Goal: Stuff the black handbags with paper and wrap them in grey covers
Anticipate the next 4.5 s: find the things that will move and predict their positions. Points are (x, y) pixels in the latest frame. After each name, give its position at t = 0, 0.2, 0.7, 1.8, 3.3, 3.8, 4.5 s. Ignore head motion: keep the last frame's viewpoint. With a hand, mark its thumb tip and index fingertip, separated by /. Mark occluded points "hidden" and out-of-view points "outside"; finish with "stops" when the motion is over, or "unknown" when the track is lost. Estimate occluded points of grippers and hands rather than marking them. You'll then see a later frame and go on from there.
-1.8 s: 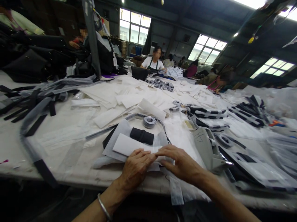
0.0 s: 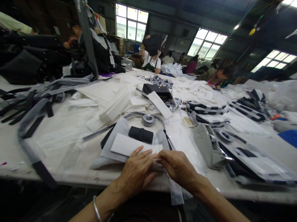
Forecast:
translucent wrapping strip: (157, 154) (158, 154) (156, 153) (158, 148) (159, 148) (158, 152) (160, 148)
left hand: (157, 171)/(159, 158) (159, 164)/(159, 157) (157, 161)/(154, 164) (161, 166)/(162, 156) (159, 169)/(160, 156) (160, 168)/(159, 155) (159, 165)/(159, 155)
right hand: (160, 159)/(159, 163) (162, 155)/(162, 159) (154, 149)/(155, 152) (165, 139)/(167, 140) (209, 160)/(212, 167) (158, 150)/(156, 149) (156, 140)/(152, 130)

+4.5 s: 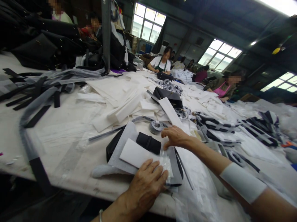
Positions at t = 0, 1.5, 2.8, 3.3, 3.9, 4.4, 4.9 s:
black handbag with grey cover and white foam pad: (144, 155) (144, 155) (144, 155) (144, 155) (144, 155) (144, 155) (153, 154)
left hand: (167, 184)/(168, 172) (122, 164)/(130, 157) (126, 182)/(133, 169) (119, 190)/(133, 178) (126, 179)/(131, 172) (124, 171)/(137, 164) (127, 169)/(139, 160)
right hand: (164, 152)/(160, 139) (141, 173)/(139, 156) (143, 175)/(133, 162) (140, 177)/(134, 162) (139, 174)/(134, 161) (139, 168)/(137, 157) (136, 163)/(135, 155)

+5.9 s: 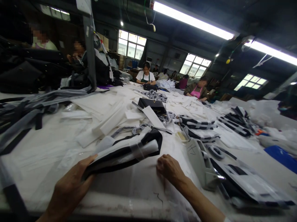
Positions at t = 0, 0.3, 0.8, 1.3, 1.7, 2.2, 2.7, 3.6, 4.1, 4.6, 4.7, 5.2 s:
black handbag with grey cover and white foam pad: (125, 152) (124, 151) (123, 143) (125, 142) (127, 140) (133, 161) (137, 161) stops
translucent wrapping strip: (138, 150) (135, 146) (130, 139) (129, 137) (127, 136) (147, 162) stops
translucent wrapping strip: (163, 176) (154, 165) (92, 218) (110, 179) (102, 187) (102, 187) (122, 138) (121, 133) (114, 152) (113, 158) (113, 157) (128, 140)
left hand: (92, 170)/(95, 157) (90, 169)/(92, 157) (90, 166)/(88, 156) (89, 167)/(87, 156) (88, 166)/(86, 156) (103, 181)/(115, 171) (111, 179)/(121, 170) (115, 179)/(122, 171) (114, 181)/(122, 171) (109, 180)/(117, 168) (109, 180)/(116, 168) (112, 179)/(118, 173)
right hand: (160, 165)/(160, 167) (157, 154)/(155, 157) outside (125, 152)/(125, 150) (126, 166)/(127, 159) (127, 192)/(121, 196) (120, 142)/(125, 143) (120, 142)/(121, 143) (118, 155)/(115, 157) (118, 164)/(114, 168) (118, 162)/(115, 167) (135, 145)/(132, 130)

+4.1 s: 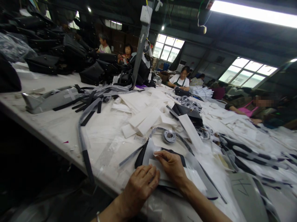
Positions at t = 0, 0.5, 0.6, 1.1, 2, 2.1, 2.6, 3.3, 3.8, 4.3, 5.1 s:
translucent wrapping strip: (157, 153) (158, 158) (159, 158) (167, 144) (157, 134) (158, 134) (158, 144) (159, 158) (158, 159) (155, 154) (156, 158)
left hand: (155, 181)/(160, 173) (149, 177)/(156, 169) (149, 177)/(156, 169) (153, 178)/(158, 174) (152, 178)/(157, 174) (152, 179)/(157, 175) (152, 179)/(157, 175) (152, 179)/(157, 174) (152, 181)/(160, 171) (154, 180)/(160, 173) (150, 179)/(159, 171)
right hand: (157, 156)/(153, 156) (157, 166)/(153, 168) (158, 163)/(154, 167) (170, 151)/(168, 135) (159, 128)/(159, 130) (160, 126)/(160, 127) (160, 147)/(160, 148) (161, 162)/(158, 162) (156, 176)/(151, 177) (155, 146)/(157, 150) (160, 171)/(153, 170)

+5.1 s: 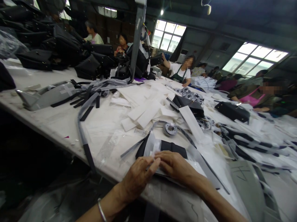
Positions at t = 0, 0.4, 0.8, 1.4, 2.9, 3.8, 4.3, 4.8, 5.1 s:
translucent wrapping strip: (156, 150) (158, 153) (157, 152) (158, 163) (158, 163) (160, 155) (161, 157) (159, 151) (159, 151)
left hand: (151, 169)/(160, 161) (152, 169)/(157, 157) (150, 168)/(158, 157) (154, 171)/(160, 166) (159, 172)/(159, 172) (157, 160)/(160, 160) (161, 174)/(165, 166) (157, 174)/(163, 165) (155, 174)/(162, 166)
right hand: (160, 162)/(154, 161) (154, 169)/(154, 169) (155, 164)/(155, 168) (163, 192)/(156, 190) (165, 168)/(161, 169) (160, 159)/(162, 162) (173, 154)/(174, 155) outside outside/(294, 216)

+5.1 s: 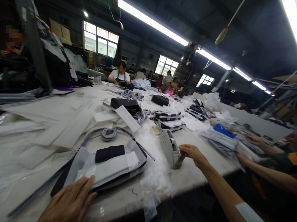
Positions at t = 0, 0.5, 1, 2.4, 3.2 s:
translucent wrapping strip: (87, 168) (86, 171) (80, 173) (79, 174) (83, 171)
left hand: (86, 196)/(95, 180) (87, 194)/(95, 179) (89, 193)/(94, 180) (90, 192)/(93, 180) (78, 201)/(88, 189)
right hand: (179, 147)/(181, 150) (184, 161)/(189, 166) unknown

